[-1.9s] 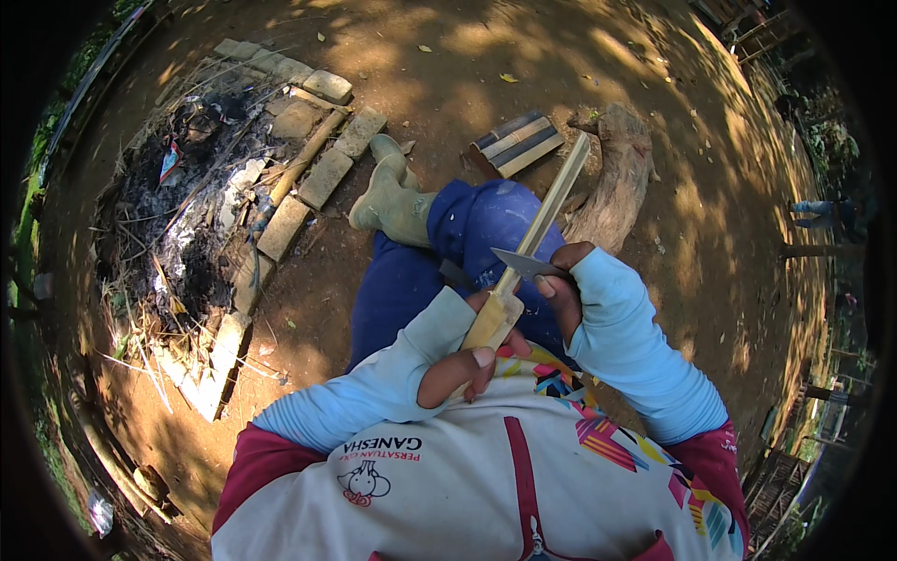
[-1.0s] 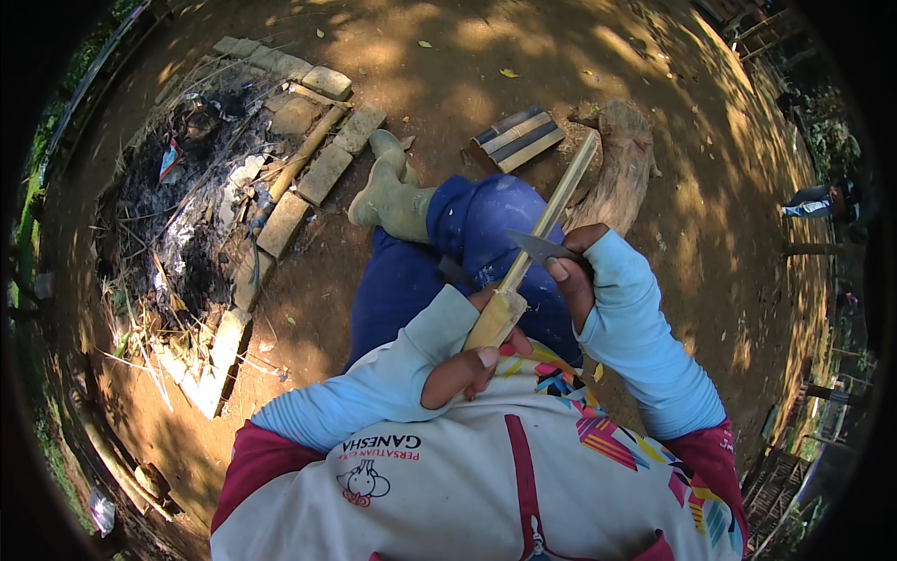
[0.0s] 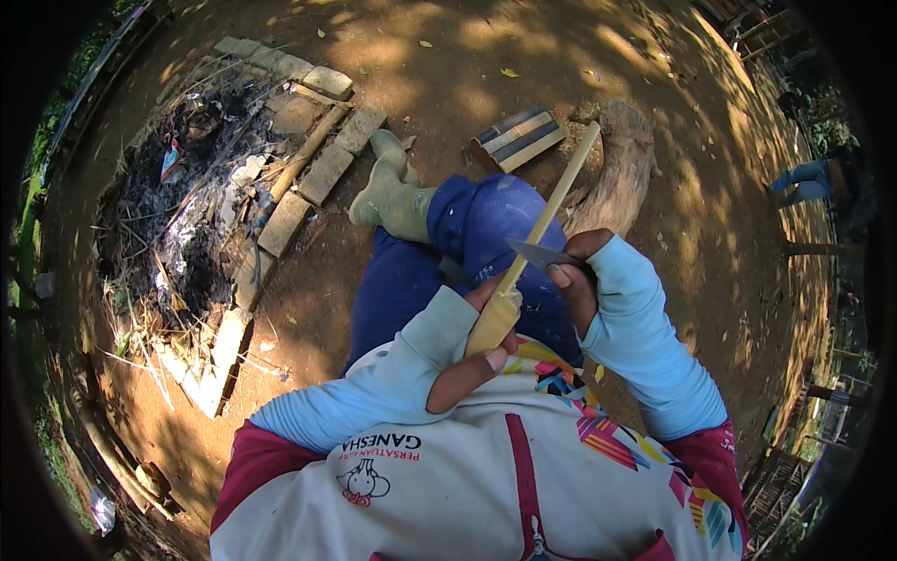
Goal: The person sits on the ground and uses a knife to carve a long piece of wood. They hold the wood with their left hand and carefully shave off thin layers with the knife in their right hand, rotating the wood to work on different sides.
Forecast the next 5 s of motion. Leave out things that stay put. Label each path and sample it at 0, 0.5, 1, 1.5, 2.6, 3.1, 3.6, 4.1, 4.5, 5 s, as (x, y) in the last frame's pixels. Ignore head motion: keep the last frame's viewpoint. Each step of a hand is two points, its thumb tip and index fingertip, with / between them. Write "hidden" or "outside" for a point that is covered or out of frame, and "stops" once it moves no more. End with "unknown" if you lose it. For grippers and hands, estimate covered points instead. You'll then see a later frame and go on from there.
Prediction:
carved bamboo piece: (523, 257) (526, 258) (528, 254) (527, 258) (506, 203) (495, 188) (494, 182) (513, 200) (540, 230) (561, 265)
small carving knife: (555, 258) (563, 254) (550, 275) (559, 262) (561, 228) (560, 206) (615, 175) (615, 224) (589, 314) (561, 339)
left hand: (501, 354)/(514, 283) (509, 357)/(513, 282) (511, 358)/(505, 277) (522, 355)/(508, 277) (492, 293)/(463, 214) (494, 276)/(459, 194) (509, 277)/(478, 191) (512, 308)/(495, 208) (522, 336)/(516, 255) (518, 355)/(521, 273)
right hand: (556, 274)/(562, 264) (559, 274)/(567, 266) (558, 281)/(566, 271) (554, 284)/(562, 275) (504, 258)/(510, 212) (505, 224)/(518, 210) (577, 171)/(586, 176) (596, 239)/(583, 202) (583, 349)/(545, 244) (560, 370)/(519, 258)

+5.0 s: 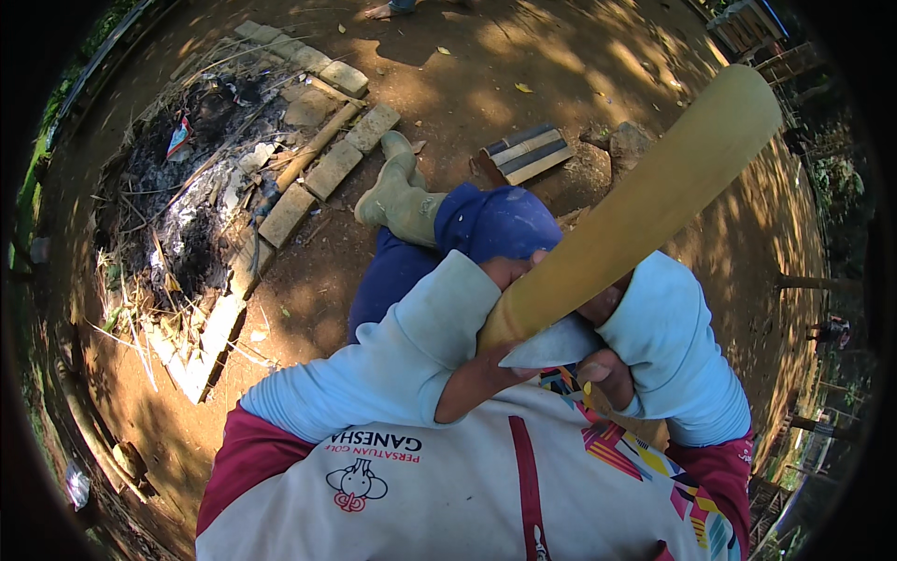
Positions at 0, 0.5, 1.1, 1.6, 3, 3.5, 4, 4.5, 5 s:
carved bamboo piece: (572, 272) (574, 287) (566, 285) (559, 279) (553, 299) (534, 284) (541, 290) (524, 271) (507, 250)
small carving knife: (572, 339) (569, 351) (553, 348) (568, 348) (547, 355) (541, 351) (546, 345) (590, 295) (557, 280)
left hand: (525, 356)/(534, 277) (515, 353)/(542, 292) (521, 362)/(537, 293) (523, 349)/(543, 297) (520, 373)/(545, 306) (500, 339)/(531, 292) (509, 365)/(526, 294) (511, 330)/(529, 293) (482, 299)/(525, 284)
right hand: (571, 368)/(536, 262) (559, 390)/(536, 273) (552, 368)/(535, 280) (567, 363)/(542, 288) (543, 372)/(526, 306) (526, 378)/(522, 296) (543, 363)/(522, 296) (563, 311)/(568, 234) (573, 282)/(565, 279)

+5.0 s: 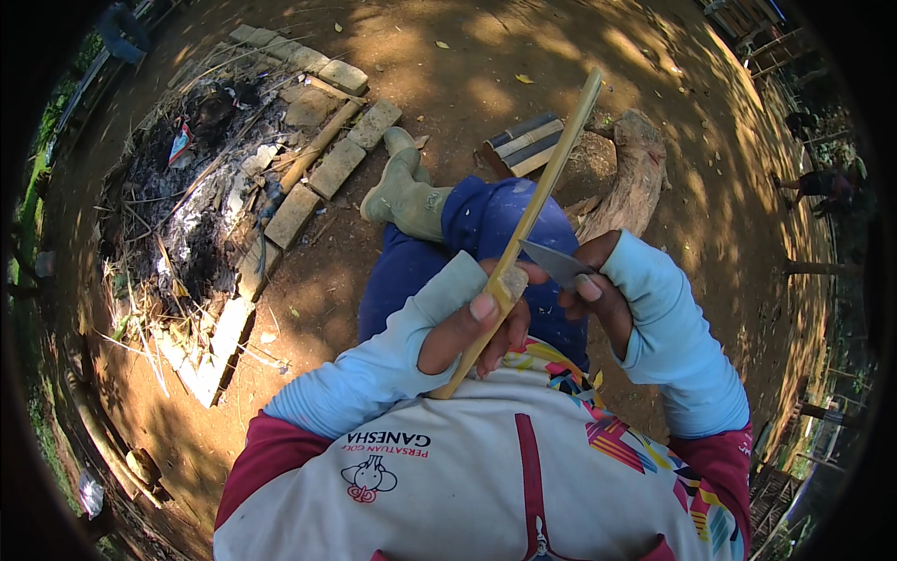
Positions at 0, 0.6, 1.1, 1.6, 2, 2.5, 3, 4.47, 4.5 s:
carved bamboo piece: (517, 241) (514, 240) (509, 234) (478, 225) (502, 209) (502, 216) (490, 194) (474, 190) (469, 187)
small carving knife: (569, 271) (532, 255) (521, 265) (494, 262) (542, 232) (554, 222) (586, 197) (677, 217) (687, 210)
left hand: (494, 291)/(536, 275) (501, 294)/(534, 275) (499, 285)/(521, 284) (458, 273)/(483, 296) (510, 296)/(488, 231) (506, 272)/(477, 223) (502, 251)/(484, 211) (476, 275)/(486, 249) (477, 275)/(486, 249)
right hand: (585, 272)/(577, 269) (556, 272)/(551, 259) (557, 274)/(545, 267) (524, 282)/(524, 272) (510, 277)/(524, 250) (508, 245)/(522, 218) (547, 192)/(564, 197) (659, 226)/(657, 217) (674, 222)/(670, 208)

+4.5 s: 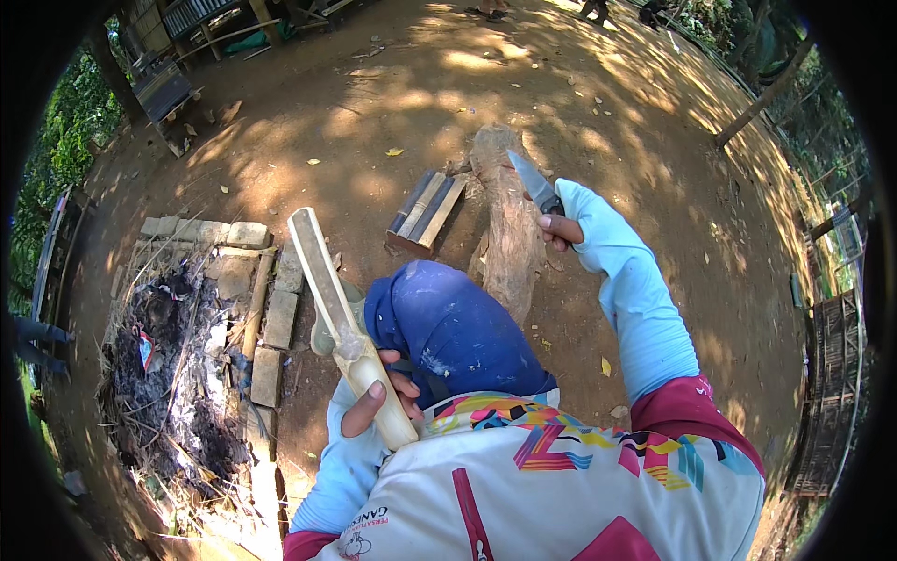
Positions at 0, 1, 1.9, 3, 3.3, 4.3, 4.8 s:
carved bamboo piece: (339, 320) (347, 309) (373, 327) (398, 330) (420, 339) (398, 333) (392, 334)
small carving knife: (547, 201) (455, 281) (409, 311) (425, 334) (436, 349) (441, 334) (430, 340)
left hand: (375, 384)/(384, 354) (391, 370)/(384, 336) (416, 401)/(404, 361) (432, 402)/(409, 356) (445, 407)/(427, 360) (410, 409)/(425, 360) (380, 405)/(429, 371)
right hand: (538, 222)/(533, 209) (456, 288)/(455, 289) (423, 313)/(416, 303) (443, 342)/(446, 331) (450, 351)/(452, 333) (472, 328)/(438, 317) (474, 346)/(422, 328)

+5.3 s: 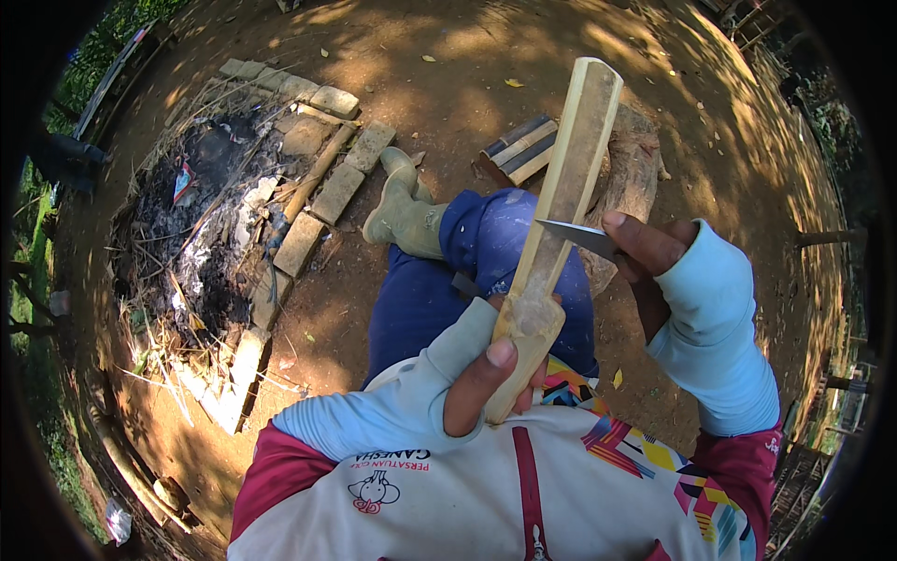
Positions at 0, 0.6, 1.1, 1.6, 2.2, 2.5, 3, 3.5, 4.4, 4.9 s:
small carving knife: (598, 243) (612, 230) (578, 273) (566, 283) (566, 283) (566, 285) (569, 288) (571, 293) (605, 274) (598, 273)
left hand: (505, 338)/(539, 305) (512, 341)/(544, 312) (510, 337)/(540, 318) (505, 326)/(536, 313) (510, 325)/(537, 303) (509, 326)/(538, 307) (506, 325)/(536, 311) (514, 329)/(539, 309) (532, 340)/(550, 301) (536, 341)/(551, 317)
right hand: (643, 270)/(607, 225) (633, 264)/(612, 211) (627, 289)/(592, 246) (608, 298)/(579, 261) (604, 295)/(584, 265) (607, 296)/(581, 257) (607, 301)/(581, 269) (611, 304)/(581, 274) (640, 287)/(620, 257) (621, 302)/(595, 271)

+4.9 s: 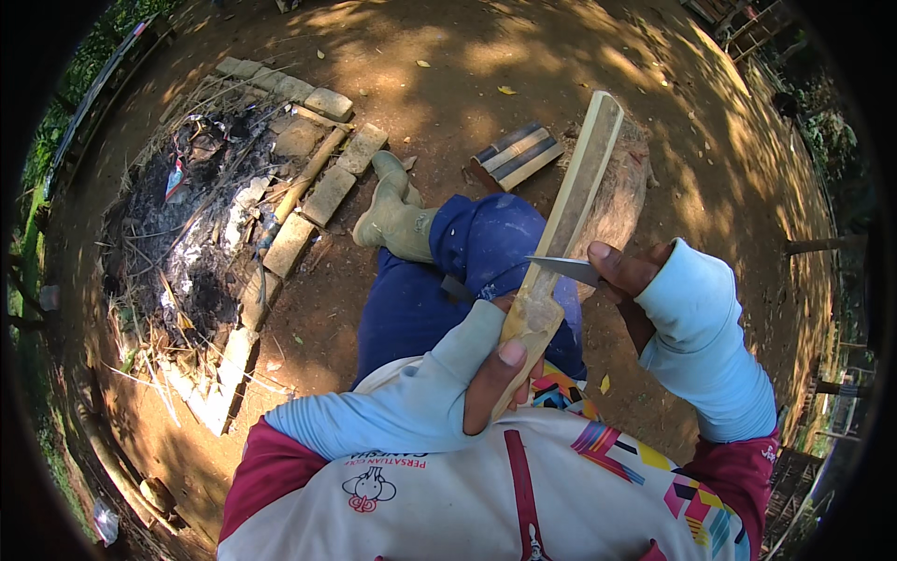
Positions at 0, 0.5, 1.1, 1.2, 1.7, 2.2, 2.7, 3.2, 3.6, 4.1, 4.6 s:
small carving knife: (586, 272) (583, 286) (606, 236) (585, 265) (584, 271) (567, 296) (619, 247) (603, 238) (615, 238) (574, 271) (561, 289)
left hand: (526, 336)/(539, 316) (525, 332)/(537, 311) (538, 349)/(535, 307) (539, 348)/(531, 308) (542, 345)/(530, 309) (544, 348)/(528, 314) (546, 358)/(522, 307) stops
right hand: (609, 300)/(583, 269) (608, 295)/(592, 269) (634, 266)/(614, 228) (628, 282)/(598, 249) (620, 281)/(598, 244) (612, 308)/(582, 275) (638, 278)/(630, 230) (634, 271)/(612, 228) (644, 265)/(624, 220) (622, 287)/(593, 246) (617, 310)/(575, 271)

